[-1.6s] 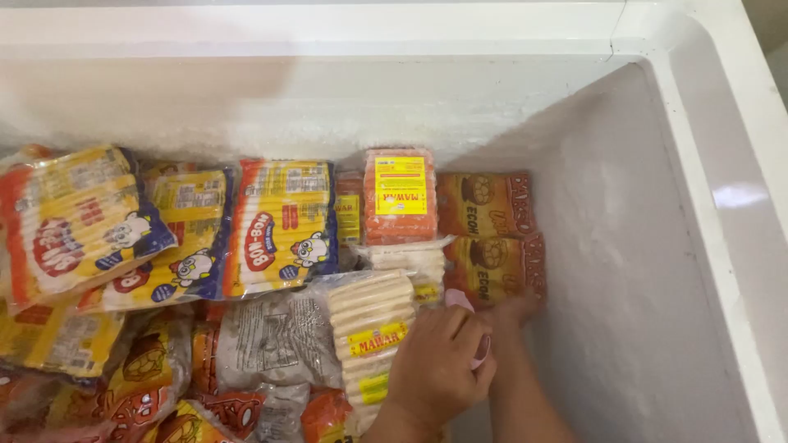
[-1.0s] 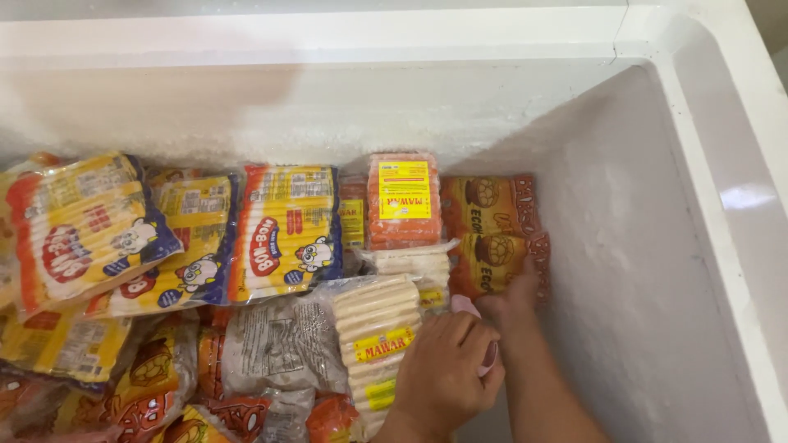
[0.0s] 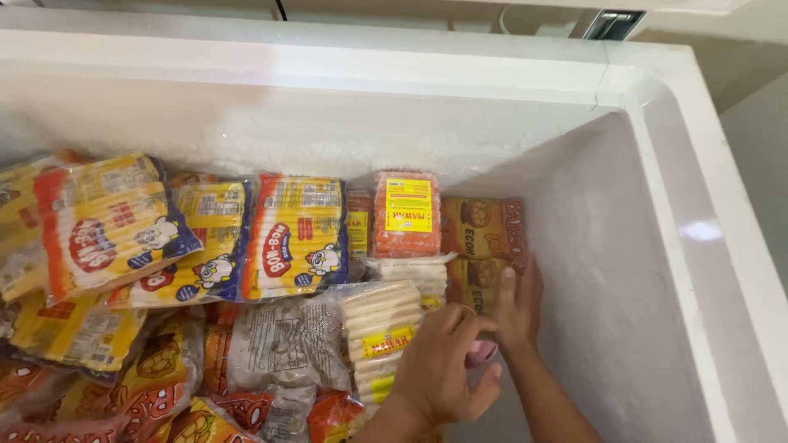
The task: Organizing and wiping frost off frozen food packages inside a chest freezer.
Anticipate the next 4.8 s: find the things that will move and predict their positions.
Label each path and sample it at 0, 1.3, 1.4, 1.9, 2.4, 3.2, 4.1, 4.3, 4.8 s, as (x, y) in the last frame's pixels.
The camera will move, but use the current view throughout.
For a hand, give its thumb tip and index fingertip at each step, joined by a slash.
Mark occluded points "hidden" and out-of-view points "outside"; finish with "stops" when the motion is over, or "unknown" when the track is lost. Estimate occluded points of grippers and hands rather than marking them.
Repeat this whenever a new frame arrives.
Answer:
pink cloth: (480, 352) outside outside (200, 395) outside outside outside outside hidden
orange Bakso meatball pack: (488, 285) (481, 336) stops
orange Bakso meatball pack: (154, 373) (142, 376) (138, 380) (132, 386) (238, 401) (359, 405) (330, 416) (321, 428) outside
left hand: (487, 365)/(488, 333) (175, 402)/(166, 397) (164, 396)/(165, 400) (153, 364)/(162, 372) (174, 348)/(152, 333) (301, 411)/(309, 370) outside/(349, 397) (285, 436)/(334, 394) outside/(354, 405)
right hand: (506, 270)/(526, 249) outside outside (211, 409)/(211, 321) (240, 363)/(246, 345) (365, 431)/(340, 395) (352, 433)/(356, 409) (359, 422)/(349, 391) (391, 418)/(364, 382)

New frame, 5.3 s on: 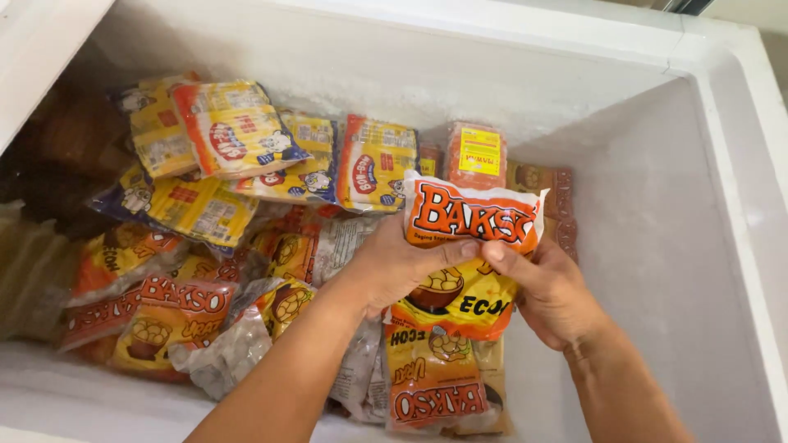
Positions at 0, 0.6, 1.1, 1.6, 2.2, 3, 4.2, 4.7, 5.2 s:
pink cloth: hidden (474, 351) (508, 330) (520, 334) (575, 220) hidden (526, 209) (421, 215) hidden
orange Bakso meatball pack: (465, 256) (459, 257) (464, 227) (472, 231) (477, 242) (468, 234) (470, 251) (505, 252) (503, 255)
left hand: (474, 249)/(472, 228) (447, 206)/(445, 196) (461, 247)/(458, 201) (466, 261)/(472, 216) (473, 247)/(475, 197) (469, 227)/(469, 182) (454, 217)/(482, 216) (433, 208)/(428, 201) (486, 251)/(512, 238)
right hand: (492, 247)/(479, 221) (506, 247)/(475, 234) (490, 266)/(466, 247) (503, 251)/(479, 251) (585, 218)/(604, 180) (529, 224)/(535, 189) (518, 223)/(533, 185) (554, 233)/(516, 211) (552, 204)/(490, 208)

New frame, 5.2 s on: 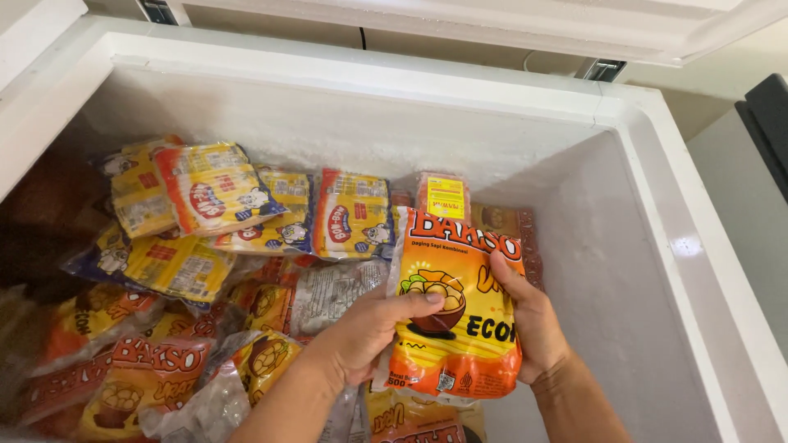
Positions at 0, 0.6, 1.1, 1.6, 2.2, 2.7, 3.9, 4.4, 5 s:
pink cloth: hidden hidden (371, 282) hidden hidden (470, 318) (501, 338) (500, 343) (502, 333)
orange Bakso meatball pack: (457, 303) (448, 300) (469, 277) (482, 274) (473, 276) (537, 307) hidden hidden (511, 333)
left hand: (439, 300)/(464, 287) (438, 295)/(436, 275) (351, 244)/(412, 266) (447, 299)/(451, 274) (456, 297)/(452, 279) (483, 336)/(480, 284) (503, 345)/(509, 316) (499, 347)/(504, 322) (504, 346)/(514, 309)
right hand: (495, 255)/(445, 259) (468, 271)/(446, 263) (502, 251)/(475, 236) (563, 241)/(510, 234) (492, 267)/(462, 249) (555, 306)/(543, 285) unknown

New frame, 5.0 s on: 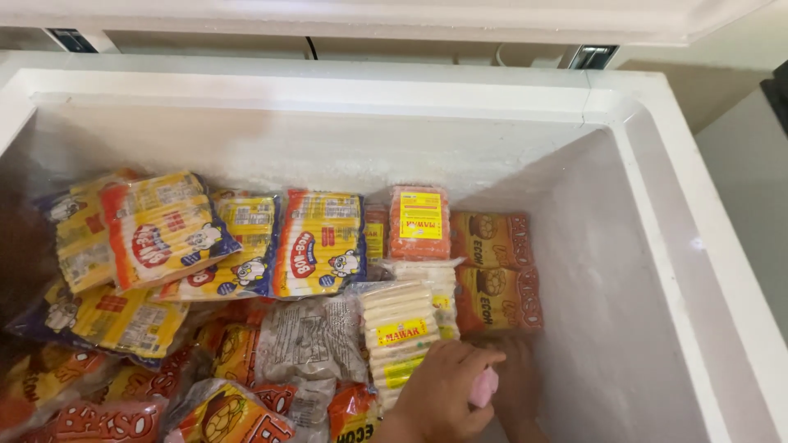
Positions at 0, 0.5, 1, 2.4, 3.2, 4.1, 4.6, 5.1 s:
pink cloth: (484, 386) (388, 429) outside hidden hidden hidden hidden outside
orange Bakso meatball pack: (507, 357) (472, 420) stops
orange Bakso meatball pack: (234, 416) (234, 416) outside (391, 383) (413, 374) (411, 400) (430, 376) (398, 338)
left hand: (487, 403)/(499, 356) (374, 340)/(334, 280) outside/(212, 393) (305, 437)/(348, 380) (367, 379)/(389, 363) (363, 371)/(385, 358) (381, 432)/(396, 368) (360, 418)/(363, 337)
right hand: (509, 368)/(517, 356) (352, 310)/(350, 292) (259, 430)/(293, 422) (383, 404)/(381, 360) (416, 364)/(405, 342) (443, 344)/(400, 337) (467, 329)/(420, 322) (397, 403)/(386, 376)

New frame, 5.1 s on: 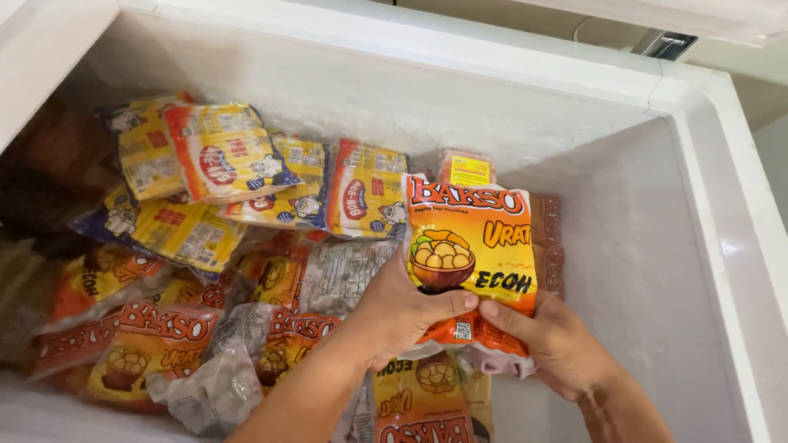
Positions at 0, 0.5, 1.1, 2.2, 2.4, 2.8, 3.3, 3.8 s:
pink cloth: (499, 362) hidden hidden hidden hidden (568, 263) hidden hidden
orange Bakso meatball pack: (470, 268) (461, 269) (464, 303) (490, 318) (492, 324) (478, 302) (512, 309) (497, 307)
left hand: (475, 298)/(470, 244) (474, 260)/(439, 231) (451, 291)/(486, 263) (459, 240)/(491, 237) (468, 250)/(505, 264) (487, 277)/(487, 250) (508, 315)/(522, 298) (488, 277)/(497, 276)
right hand: (488, 304)/(467, 291) (451, 343)/(457, 330) (528, 274)/(518, 250) (536, 270)/(488, 246) (545, 266)/(506, 240) (564, 244)/(573, 238) (546, 255)/(509, 248) (536, 246)/(498, 238)

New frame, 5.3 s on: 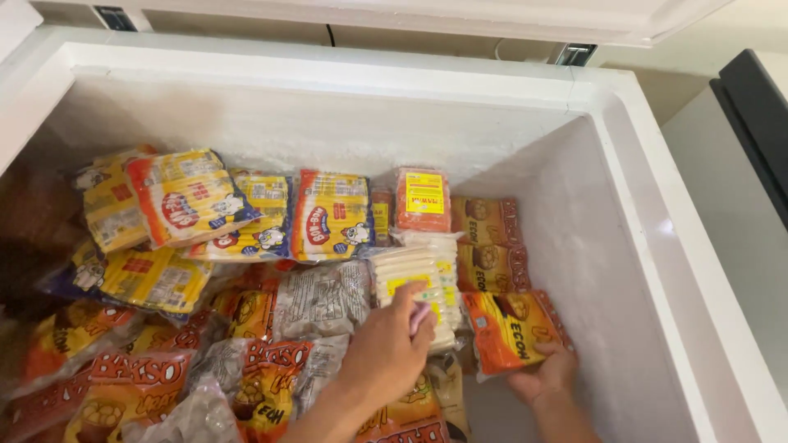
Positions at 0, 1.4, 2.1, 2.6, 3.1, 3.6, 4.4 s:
pink cloth: (420, 317) hidden hidden hidden (536, 302) (443, 329) (312, 369)
orange Bakso meatball pack: (515, 330) (491, 329) (494, 321) (489, 326) (495, 328) (501, 331) (501, 331)
orange Bakso meatball pack: (268, 388) (268, 388) (268, 388) (268, 388) (268, 388) (268, 388) (282, 371)
left hand: (434, 325)/(424, 289) (494, 343)/(488, 321) (481, 349)/(480, 321) (485, 355)/(482, 324) (539, 322)/(535, 269) (427, 421)/(410, 389) (289, 374)/(289, 368)
right hand: (534, 338)/(526, 314) (519, 358)/(507, 344) (532, 326)/(508, 314) (523, 319)/(503, 308) (541, 249)/(491, 275) (428, 280)/(422, 292) (302, 342)/(298, 340)

